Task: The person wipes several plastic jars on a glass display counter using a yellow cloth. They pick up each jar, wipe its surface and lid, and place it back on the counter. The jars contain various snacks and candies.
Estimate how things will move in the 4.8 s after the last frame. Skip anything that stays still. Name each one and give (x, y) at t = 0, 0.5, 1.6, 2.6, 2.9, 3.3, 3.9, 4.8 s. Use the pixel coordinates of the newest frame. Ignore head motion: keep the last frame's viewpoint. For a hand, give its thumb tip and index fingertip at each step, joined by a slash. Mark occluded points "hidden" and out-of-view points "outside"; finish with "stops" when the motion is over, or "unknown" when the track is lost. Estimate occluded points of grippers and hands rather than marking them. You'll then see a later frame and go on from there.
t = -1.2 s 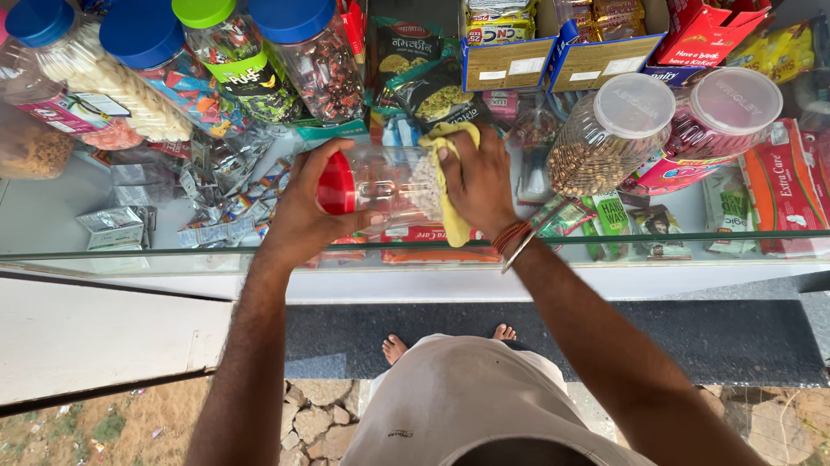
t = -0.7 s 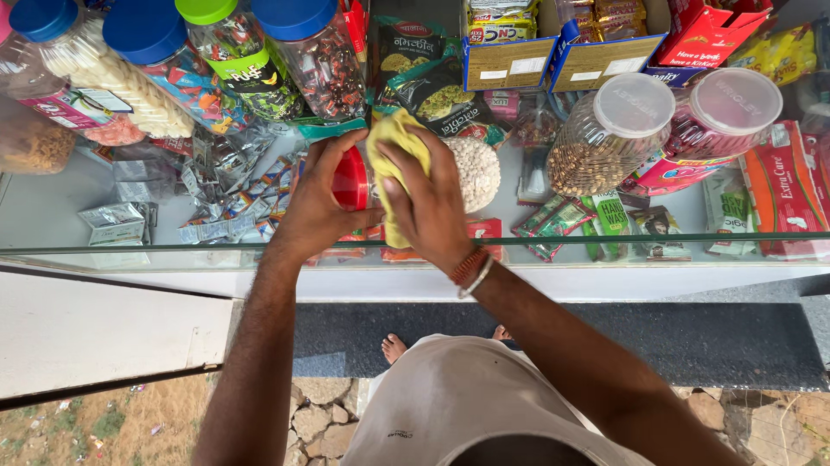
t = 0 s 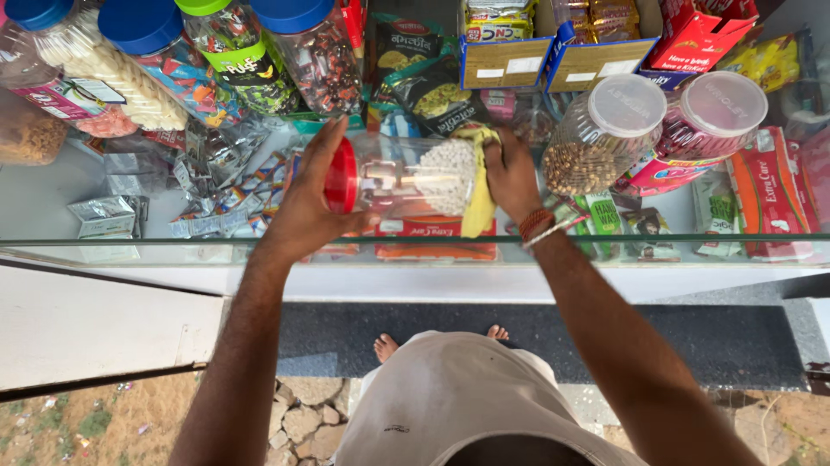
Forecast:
clear plastic jar with red lid: (402, 177) (408, 154) (414, 165) (410, 174) (418, 167) (406, 174) (412, 144) (419, 161)
yellow cloth: (479, 188) (478, 172) (395, 151) (481, 180) (489, 181) (482, 176) (453, 122) (415, 129)
left hand: (378, 223)/(341, 118) (390, 188)/(360, 115) (388, 213)/(349, 110) (391, 210)/(369, 137) (393, 210)/(357, 108) (360, 158)/(333, 134) (396, 182)/(371, 97) (402, 201)/(353, 115)
right hand: (493, 143)/(487, 133) (495, 137)/(493, 122) (390, 155)/(385, 121) (492, 138)/(490, 130) (502, 141)/(500, 132) (482, 170)/(491, 146) (452, 105)/(446, 97) (412, 137)/(403, 115)

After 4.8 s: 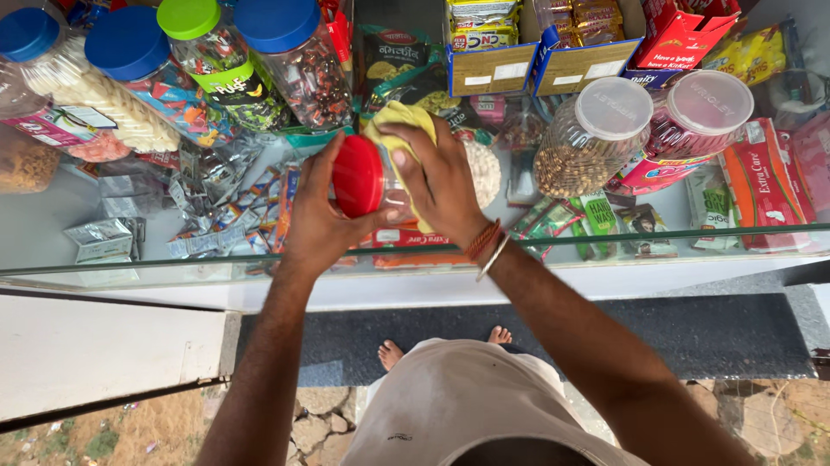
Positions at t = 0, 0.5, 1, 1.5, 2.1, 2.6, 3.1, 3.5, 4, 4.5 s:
clear plastic jar with red lid: (409, 176) (405, 182) (418, 175) (402, 154) (399, 148) (388, 137) (389, 142) (399, 157) (393, 163) (380, 141)
yellow cloth: (402, 145) (472, 173) (492, 187) (476, 182) (502, 185) (492, 182) (474, 189) (491, 169) (471, 212) (447, 207)
left hand: (393, 217)/(339, 133) (389, 212)/(353, 139) (394, 170)/(352, 122) (373, 148)/(321, 101) (342, 137)/(302, 87) (392, 158)/(330, 88) (360, 143)/(293, 101) (360, 155)/(310, 98) (387, 175)/(324, 105) (378, 141)/(315, 64)
right hand: (399, 154)/(389, 132) (472, 162)/(472, 145) (510, 153)/(500, 145) (497, 142)/(470, 152) (487, 138)/(451, 137) (491, 149)/(463, 154) (473, 174)/(484, 139) (503, 119)/(472, 119) (488, 153)/(458, 156) (465, 149)/(436, 154)

